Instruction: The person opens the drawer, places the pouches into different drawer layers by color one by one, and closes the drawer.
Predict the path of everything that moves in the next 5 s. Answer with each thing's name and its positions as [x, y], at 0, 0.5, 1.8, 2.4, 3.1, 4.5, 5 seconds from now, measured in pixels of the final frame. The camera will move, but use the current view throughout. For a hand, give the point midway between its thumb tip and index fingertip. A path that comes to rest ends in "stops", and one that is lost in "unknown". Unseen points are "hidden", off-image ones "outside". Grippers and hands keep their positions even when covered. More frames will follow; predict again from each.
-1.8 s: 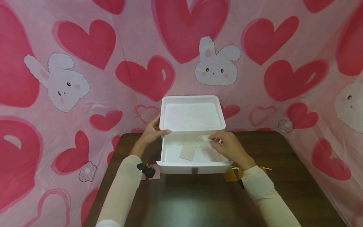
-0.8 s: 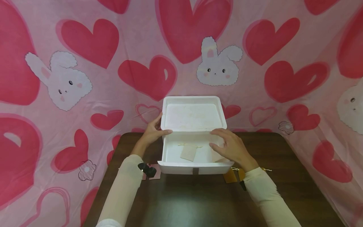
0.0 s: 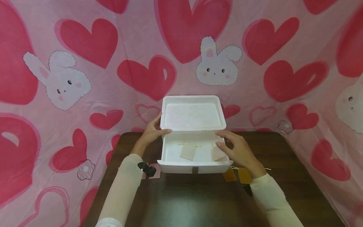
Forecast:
right hand: [217, 139] [221, 147] [217, 165] [210, 173] [199, 181] [190, 179] [188, 173]

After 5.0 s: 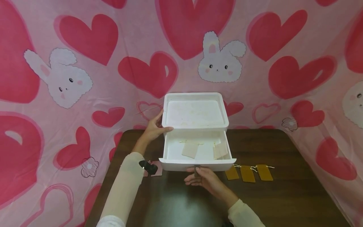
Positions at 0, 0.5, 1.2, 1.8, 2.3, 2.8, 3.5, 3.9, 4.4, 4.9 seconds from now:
white plastic drawer with pull tab: [197, 152] [197, 151] [197, 146] [197, 143] [196, 141] [197, 139] [195, 136] stops
right hand: [190, 172] [191, 171] [190, 163] [190, 157] [189, 152] [189, 147] [188, 141] [188, 139] [189, 140] [189, 145]

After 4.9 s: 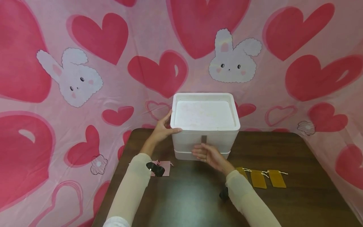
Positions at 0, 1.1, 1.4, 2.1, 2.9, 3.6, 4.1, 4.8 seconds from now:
white plastic drawer with pull tab: [191, 148] [191, 148] [205, 147] [205, 149] [205, 154] [205, 156] [205, 158] [205, 162]
right hand: [197, 147] [200, 151] [199, 151] [199, 155] [200, 161] [200, 169] [201, 176] [200, 188]

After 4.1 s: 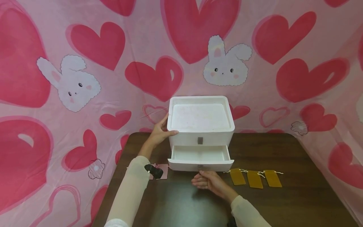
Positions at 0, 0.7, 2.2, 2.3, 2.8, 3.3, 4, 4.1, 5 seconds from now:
right hand: [197, 177] [197, 189] [199, 192] [199, 193] [204, 195] [215, 192] [235, 185] [237, 183] [241, 179]

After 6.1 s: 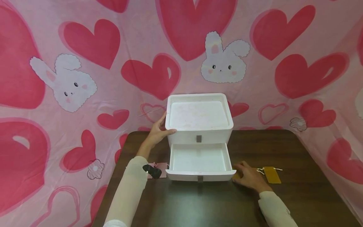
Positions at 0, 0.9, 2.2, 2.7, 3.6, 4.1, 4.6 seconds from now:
mustard yellow drawstring pouch: [238, 174] [239, 173] [240, 167] [242, 158] [227, 153] [216, 153] [214, 154]
right hand: [234, 176] [234, 177] [242, 169] [246, 160] [227, 156] [217, 157] [216, 158]

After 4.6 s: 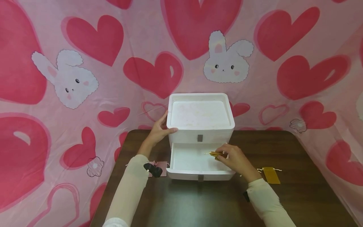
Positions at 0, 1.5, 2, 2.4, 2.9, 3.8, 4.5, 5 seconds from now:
mustard yellow drawstring pouch: [216, 154] [217, 162] stops
right hand: [217, 157] [216, 155] [225, 155] [236, 155] [245, 157] [254, 168] [251, 176] [251, 178]

